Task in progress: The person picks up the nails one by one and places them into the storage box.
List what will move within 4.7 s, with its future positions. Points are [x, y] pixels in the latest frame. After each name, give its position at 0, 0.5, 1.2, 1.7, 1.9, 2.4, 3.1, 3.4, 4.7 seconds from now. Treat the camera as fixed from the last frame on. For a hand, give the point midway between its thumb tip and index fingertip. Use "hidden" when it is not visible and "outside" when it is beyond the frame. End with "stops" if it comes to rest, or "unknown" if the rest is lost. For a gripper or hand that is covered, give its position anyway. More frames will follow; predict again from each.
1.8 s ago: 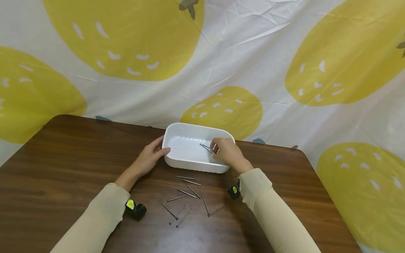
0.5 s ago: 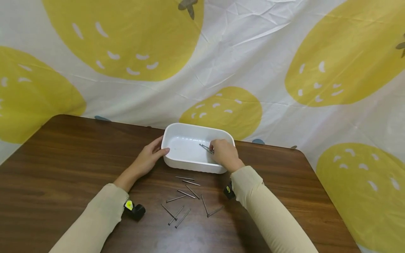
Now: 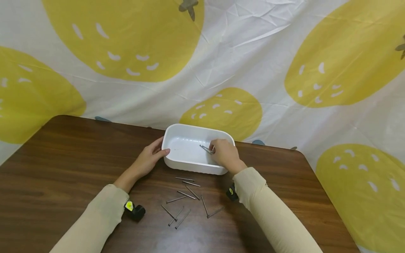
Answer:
metal nail: [215, 212] [215, 212] [215, 212] [215, 212] [215, 212] [215, 212] [213, 213] [212, 212] [213, 203]
right hand: [214, 151] [216, 150] [224, 168] [224, 190] [221, 200] [219, 206] [218, 208] [218, 208] [218, 199]

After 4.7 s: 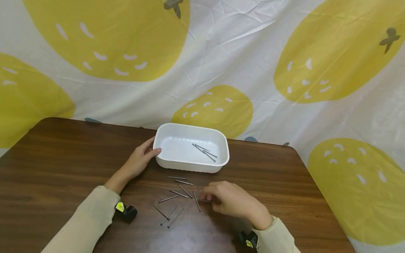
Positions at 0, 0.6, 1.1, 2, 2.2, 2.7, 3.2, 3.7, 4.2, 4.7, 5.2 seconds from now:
metal nail: [206, 201] [208, 179] [204, 163] [200, 150] [199, 150] stops
right hand: [211, 197] [210, 177] [206, 161] [201, 149] [200, 150] [198, 150] [198, 149] [200, 145] [207, 157] [203, 174] [199, 188]

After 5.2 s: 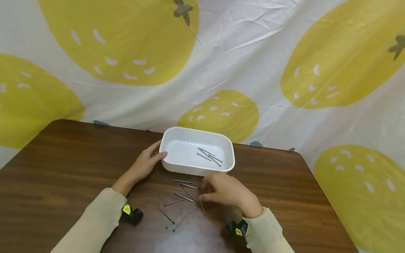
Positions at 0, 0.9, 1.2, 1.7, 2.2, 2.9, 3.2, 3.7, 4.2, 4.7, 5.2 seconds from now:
metal nail: [202, 207] [203, 199] [205, 195] [206, 195] [205, 195] [204, 192] [204, 187] [203, 170] [198, 154] [196, 151] [194, 152]
right hand: [204, 191] [206, 195] [209, 193] [211, 193] [210, 192] [209, 189] [208, 185] [206, 169] [201, 154] [198, 151] [197, 151]

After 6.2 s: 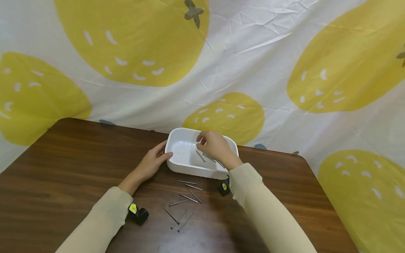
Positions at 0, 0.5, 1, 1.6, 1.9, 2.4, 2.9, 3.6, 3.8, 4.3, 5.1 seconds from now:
metal nail: [194, 196] [194, 196] [194, 196] [194, 196] [194, 196] [193, 193] [194, 193] [194, 193] [194, 192] [195, 190] [200, 185]
right hand: [200, 143] [201, 155] [204, 168] [202, 182] [199, 186] [197, 188] [200, 192] [200, 191] [199, 190] [200, 188] [204, 181]

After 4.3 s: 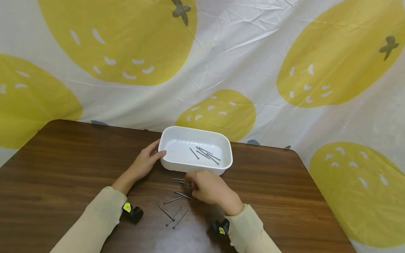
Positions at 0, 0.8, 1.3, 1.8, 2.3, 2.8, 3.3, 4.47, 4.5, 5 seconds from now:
metal nail: [189, 187] [194, 182] [204, 166] [202, 157] [199, 158] stops
right hand: [194, 185] [198, 178] [206, 165] [204, 155] [200, 157] [199, 157] [199, 154] [200, 167] [200, 168] [194, 178]

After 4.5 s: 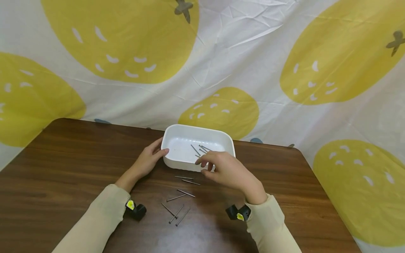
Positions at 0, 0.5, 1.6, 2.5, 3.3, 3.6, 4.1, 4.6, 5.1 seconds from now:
metal nail: [185, 193] [185, 193] [185, 193] [183, 190] [185, 186] [189, 183] [199, 172] [204, 159] [208, 153]
right hand: [203, 166] [197, 176] [188, 188] [189, 187] [190, 181] [193, 179] [202, 170] [206, 158] [210, 153]

